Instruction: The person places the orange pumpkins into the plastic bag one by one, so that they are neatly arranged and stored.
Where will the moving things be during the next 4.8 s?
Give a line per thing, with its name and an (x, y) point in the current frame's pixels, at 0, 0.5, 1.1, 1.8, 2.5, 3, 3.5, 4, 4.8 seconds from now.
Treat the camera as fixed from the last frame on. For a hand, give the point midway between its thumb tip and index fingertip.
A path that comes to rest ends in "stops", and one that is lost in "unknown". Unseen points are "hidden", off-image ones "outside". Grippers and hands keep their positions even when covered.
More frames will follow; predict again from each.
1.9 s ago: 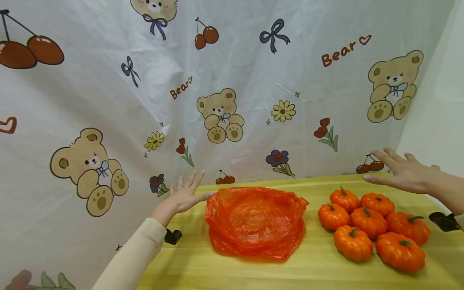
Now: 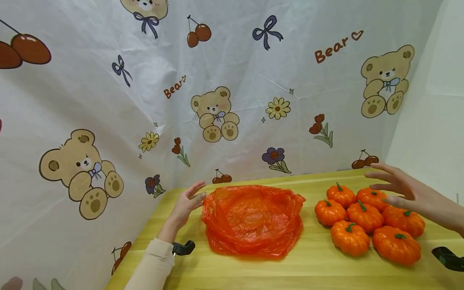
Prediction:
small orange pumpkin: (396, 245) (396, 245) (396, 245) (396, 245) (396, 245) (397, 250) (398, 250) (395, 238) (360, 216)
left hand: (208, 189) (210, 194) (214, 197) (214, 200) (214, 204) stops
right hand: (380, 182) (384, 191) (386, 206) (392, 220) unknown

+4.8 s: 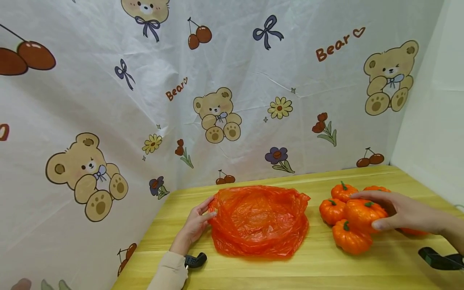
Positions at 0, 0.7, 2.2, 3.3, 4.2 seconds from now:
small orange pumpkin: (366, 215) (346, 202) (289, 188) (256, 188) (234, 198)
right hand: (367, 209) (347, 197) (289, 187) (255, 188) (235, 200)

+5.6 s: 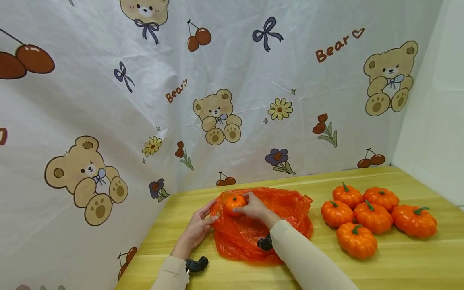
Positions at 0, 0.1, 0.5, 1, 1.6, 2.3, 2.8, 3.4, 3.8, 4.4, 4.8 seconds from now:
right hand: (241, 205) (243, 204) (244, 205) (245, 205) (248, 198) (248, 197) (253, 204) (269, 217) (283, 222) (308, 224) (326, 222)

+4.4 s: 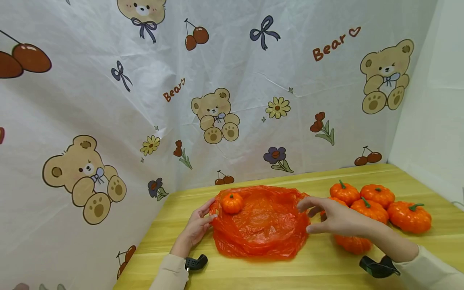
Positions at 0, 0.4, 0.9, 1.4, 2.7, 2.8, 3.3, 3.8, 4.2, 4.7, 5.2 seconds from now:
small orange pumpkin: (353, 241) (353, 241) (353, 241) (353, 241) (354, 242) (354, 242) (353, 240) (344, 232) (336, 224) (321, 213) (305, 204)
right hand: (305, 221) (323, 219) (340, 216) (349, 220) (357, 242) (357, 243) (355, 241) (344, 232) (335, 223) (318, 212) (301, 204)

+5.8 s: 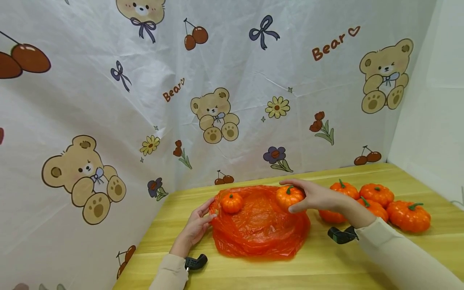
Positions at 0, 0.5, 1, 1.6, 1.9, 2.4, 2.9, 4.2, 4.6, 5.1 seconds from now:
small orange pumpkin: (289, 197) (278, 194) (265, 191) (254, 189) (251, 191) (248, 194) (251, 198) stops
right hand: (288, 197) (277, 193) (263, 192) (252, 188) (250, 191) (249, 194) (253, 197) (255, 198) stops

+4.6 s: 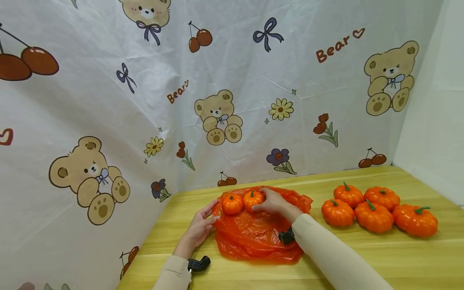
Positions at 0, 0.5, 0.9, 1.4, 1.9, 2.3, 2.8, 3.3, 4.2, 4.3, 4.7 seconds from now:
right hand: (259, 201) (261, 199) (263, 198) (268, 200) (281, 204) (292, 205) (310, 203) (335, 200) (387, 186) (393, 187) (408, 195)

